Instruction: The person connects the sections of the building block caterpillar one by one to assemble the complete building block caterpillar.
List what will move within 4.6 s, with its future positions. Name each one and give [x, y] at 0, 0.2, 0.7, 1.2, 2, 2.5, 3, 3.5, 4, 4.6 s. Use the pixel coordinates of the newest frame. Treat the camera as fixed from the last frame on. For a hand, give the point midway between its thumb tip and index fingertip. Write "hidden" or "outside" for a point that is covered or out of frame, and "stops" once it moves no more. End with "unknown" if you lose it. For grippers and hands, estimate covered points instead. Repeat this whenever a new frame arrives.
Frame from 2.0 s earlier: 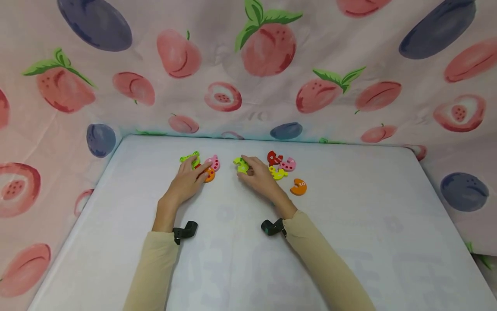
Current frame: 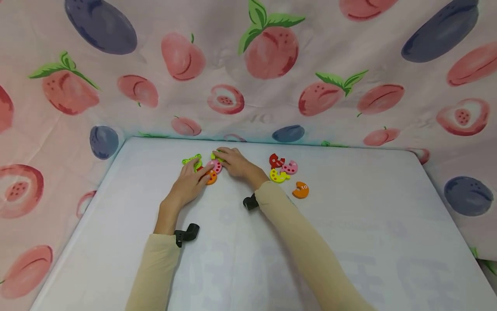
right hand: [218, 158] [218, 158] [219, 158] [267, 171] [302, 184] [305, 181] [301, 180] [288, 193] [283, 197] [280, 199]

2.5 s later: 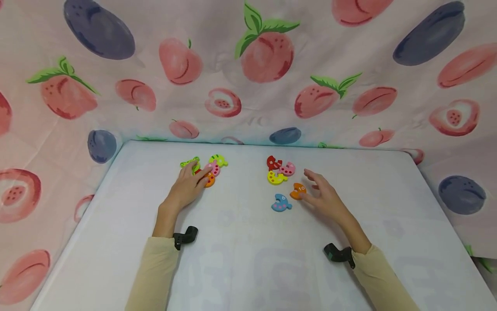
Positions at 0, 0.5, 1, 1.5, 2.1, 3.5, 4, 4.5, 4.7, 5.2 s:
blue caterpillar segment: [281, 203] [281, 203] [281, 203] [281, 203] [281, 202] [269, 187] [257, 179] [245, 169] [240, 166] [231, 163]
right hand: [302, 182] [299, 181] [286, 194] [281, 198] [278, 200] [268, 193] [257, 183] [242, 167] [238, 164] [228, 161]

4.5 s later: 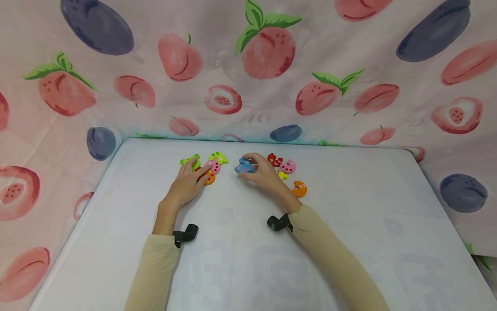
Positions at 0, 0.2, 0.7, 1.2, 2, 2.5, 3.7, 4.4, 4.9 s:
blue caterpillar segment: [245, 167] [241, 163] [231, 161] [230, 161] [229, 161] [228, 162] [229, 165] [232, 171] [232, 172]
right hand: [242, 165] [238, 162] [228, 159] [227, 159] [226, 159] [226, 160] [228, 164] [238, 172] [272, 176]

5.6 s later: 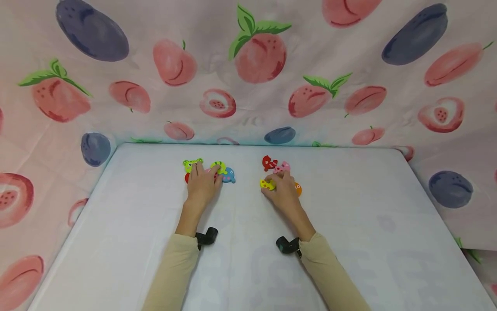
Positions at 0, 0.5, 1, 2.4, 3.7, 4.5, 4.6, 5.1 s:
yellow caterpillar segment: [268, 185] [267, 186] [266, 187] [253, 187] [236, 182] stops
right hand: [265, 185] [265, 186] [262, 187] [251, 185] [234, 180] stops

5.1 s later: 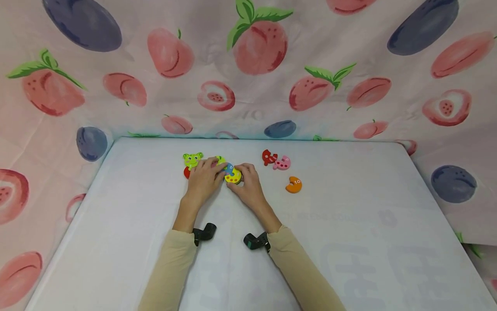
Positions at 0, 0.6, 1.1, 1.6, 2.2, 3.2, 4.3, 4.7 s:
red caterpillar segment: [269, 157] [269, 157] [269, 157] [269, 156] [269, 156] [259, 162] [259, 172] [258, 168]
right hand: [232, 175] [232, 175] [233, 175] [266, 153] [265, 157] [256, 162] [254, 171] [257, 165]

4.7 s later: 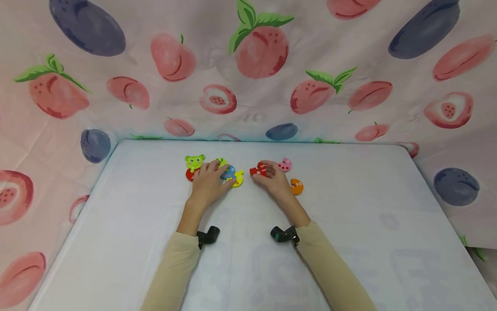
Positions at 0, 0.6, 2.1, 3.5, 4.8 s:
red caterpillar segment: [259, 170] [259, 167] [242, 171] stops
orange caterpillar tail piece: [297, 187] [297, 187] [297, 187] [297, 187] [307, 180]
left hand: [233, 174] [233, 173] [233, 173] [239, 174] [245, 170]
right hand: [258, 168] [261, 162] [245, 166] [268, 177] [282, 173]

